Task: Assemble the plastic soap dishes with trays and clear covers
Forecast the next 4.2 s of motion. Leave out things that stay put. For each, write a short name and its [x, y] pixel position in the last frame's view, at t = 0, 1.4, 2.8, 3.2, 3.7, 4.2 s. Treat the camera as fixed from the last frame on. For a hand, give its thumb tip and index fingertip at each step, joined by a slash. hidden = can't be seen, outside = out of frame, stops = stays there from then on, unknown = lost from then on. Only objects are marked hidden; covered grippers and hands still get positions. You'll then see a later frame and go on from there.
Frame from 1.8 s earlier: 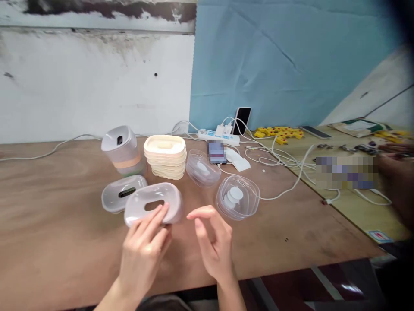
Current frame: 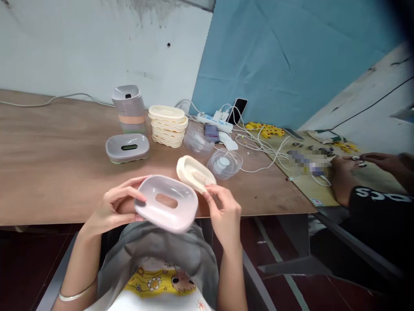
lilac soap dish: [166, 203] [166, 191] [163, 196] stops
cream drip tray: [196, 175] [165, 207] [163, 195] stops
clear cover with sticker: [225, 162] [225, 162] [223, 164] [195, 184] [165, 189] [164, 191]
left hand: [144, 215]/[144, 203] [154, 206]/[150, 192] [156, 211]/[150, 203] [157, 210]/[152, 197] [156, 210]/[151, 175] [156, 210]/[147, 182]
right hand: [207, 190]/[202, 189] [183, 206]/[182, 182] [221, 172]/[219, 171] [220, 192]/[215, 186] [193, 189]/[191, 183] [181, 200]/[187, 181]

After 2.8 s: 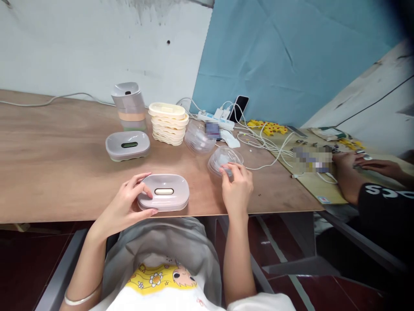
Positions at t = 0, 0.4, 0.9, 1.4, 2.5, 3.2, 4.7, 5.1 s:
lilac soap dish: [164, 193] [163, 193] [165, 193] [165, 193] [164, 192] [171, 179] [177, 158] [177, 158]
lilac soap dish: [128, 144] [128, 144] [128, 144] [128, 144] [128, 144] [128, 144] [126, 143] [115, 138]
cream drip tray: [164, 192] [164, 192] [165, 192] [165, 191] [163, 190] [171, 179] hidden hidden
cream drip tray: [168, 109] [168, 109] [168, 109] [168, 109] [168, 109] [168, 109] [166, 110] [172, 99]
clear cover with sticker: [225, 161] [196, 181] [166, 187] [165, 188] [164, 187] [171, 174] [178, 152] [178, 152]
left hand: [157, 208]/[150, 201] [157, 208]/[153, 194] [157, 207]/[152, 172] [157, 208]/[147, 179] [156, 204]/[150, 172] [155, 201]/[157, 198] [120, 167]/[123, 167] [113, 167]/[106, 156]
right hand: [224, 168]/[222, 168] [223, 188]/[218, 183] [194, 186]/[193, 180] [182, 197]/[188, 178] [181, 196]/[189, 185] [179, 201]/[173, 199] [179, 117]/[176, 111] [182, 117]/[179, 116]

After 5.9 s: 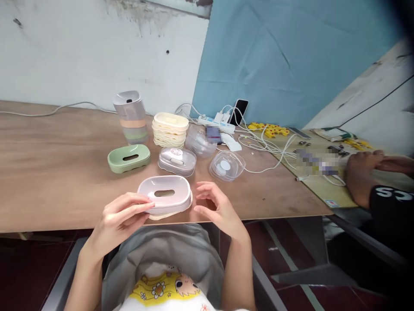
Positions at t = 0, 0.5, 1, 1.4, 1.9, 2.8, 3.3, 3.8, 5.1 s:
lilac soap dish: [164, 194] [162, 193] [166, 194] [169, 197] [171, 200] [173, 200] [172, 200] [172, 201] [167, 199]
cream drip tray: [173, 211] [173, 208] [174, 209] [173, 213] [171, 199] [173, 198] [173, 198] hidden [167, 197]
clear cover with sticker: [227, 165] [227, 165] [227, 165] [227, 165] [227, 165] [227, 164] [215, 184] [173, 198] [167, 194]
left hand: [144, 212]/[156, 207] [155, 214]/[158, 200] [155, 213]/[162, 201] [154, 215]/[165, 205] [158, 219]/[163, 210] [158, 214]/[164, 203] [159, 213]/[162, 192] [159, 217]/[156, 182] [147, 204]/[148, 179]
right hand: [193, 208]/[194, 192] [189, 198]/[186, 186] [190, 201]/[186, 188] [190, 204]/[190, 196] [184, 215]/[192, 201] [221, 173]/[220, 173] [231, 188]/[225, 192] [198, 186]/[200, 180] [178, 208]/[190, 183]

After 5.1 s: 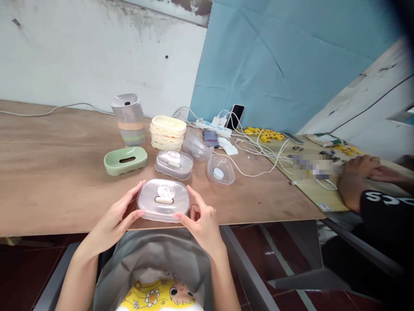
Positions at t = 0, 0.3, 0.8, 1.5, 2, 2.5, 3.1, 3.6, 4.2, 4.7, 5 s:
lilac soap dish: [164, 202] [164, 203] [166, 195] [175, 158] [177, 154] stops
green soap dish: [125, 161] [125, 161] [125, 161] [125, 161] [125, 161] [132, 157] [145, 196] [162, 201] [165, 201] [165, 194] [163, 194]
clear cover with sticker: [164, 197] [164, 197] [166, 189] [175, 152] [177, 148] stops
clear cover with sticker: [221, 169] [221, 169] [221, 169] [221, 169] [221, 169] [221, 169] [222, 169] [222, 167] [166, 199] [166, 191] [164, 191]
left hand: [143, 207]/[144, 182] [146, 210]/[146, 183] [150, 204]/[145, 186] [161, 166]/[159, 153] [167, 155]/[160, 148] [139, 156]/[131, 150] [135, 211]/[132, 206] [154, 216]/[149, 181] [155, 216]/[151, 181] [155, 211]/[148, 177] [153, 208]/[145, 175]
right hand: [174, 212]/[187, 186] [177, 210]/[187, 187] [172, 214]/[187, 180] [181, 175]/[193, 145] [185, 155]/[192, 141] [196, 153]/[203, 136] [223, 181]/[218, 180] [234, 190]/[231, 191] [185, 196]/[187, 183] [181, 188]/[184, 184] [180, 183]/[183, 187]

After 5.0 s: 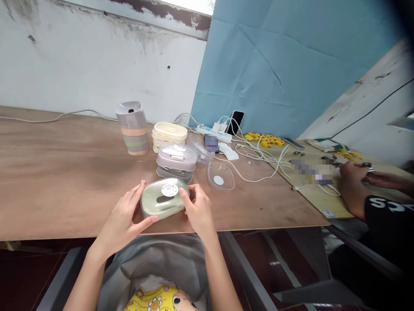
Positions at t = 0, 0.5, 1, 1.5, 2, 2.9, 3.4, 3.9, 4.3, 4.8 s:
green soap dish: [164, 199] [164, 199] [165, 207] [164, 207] [164, 208] [160, 202] [163, 204] [164, 210] [164, 209] [161, 197]
cream drip tray: [171, 130] [171, 130] [171, 130] [170, 129] [171, 127] [182, 211] [166, 222] [165, 229] [165, 229] [162, 214]
clear cover with sticker: [166, 195] [165, 196] [165, 203] [165, 204] [165, 204] [161, 198] [164, 199] [165, 206] [165, 206] [162, 194]
left hand: [155, 213]/[147, 180] [156, 213]/[147, 179] [157, 222]/[150, 183] [156, 222]/[149, 183] [156, 222]/[150, 184] [154, 220]/[143, 183] [155, 219]/[147, 181] [157, 227]/[151, 184] [157, 224]/[150, 183] [149, 209]/[145, 180]
right hand: [181, 188]/[184, 192] [182, 189]/[183, 183] [195, 176]/[194, 186] [176, 140]/[181, 122] [174, 135]/[182, 131] [178, 224]/[196, 178] [177, 221]/[189, 179] [177, 233]/[177, 193] [177, 233]/[178, 193] [180, 218]/[189, 192]

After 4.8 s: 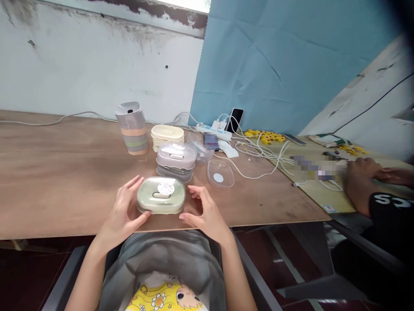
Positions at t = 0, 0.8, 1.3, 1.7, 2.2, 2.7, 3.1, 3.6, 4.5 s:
green soap dish: [161, 195] [133, 172] stops
clear cover with sticker: [162, 192] [133, 168] stops
clear cover with sticker: [221, 174] [221, 174] [221, 174] [223, 178] [230, 180] [260, 184] [235, 201] [252, 213] [252, 207]
left hand: [149, 207]/[145, 179] [144, 220]/[152, 221] [149, 203]/[152, 195] [149, 204]/[152, 197] [149, 203]/[152, 197] [149, 203]/[152, 197] [150, 203]/[153, 197] [141, 161]/[145, 148] [142, 125]/[124, 114]
right hand: [180, 215]/[189, 189] [177, 226]/[170, 205] [194, 197]/[193, 189] [208, 192]/[212, 183] [225, 191]/[230, 194] [238, 198]/[246, 199] [229, 197]/[235, 208] [233, 197]/[242, 208] [234, 197]/[243, 205]

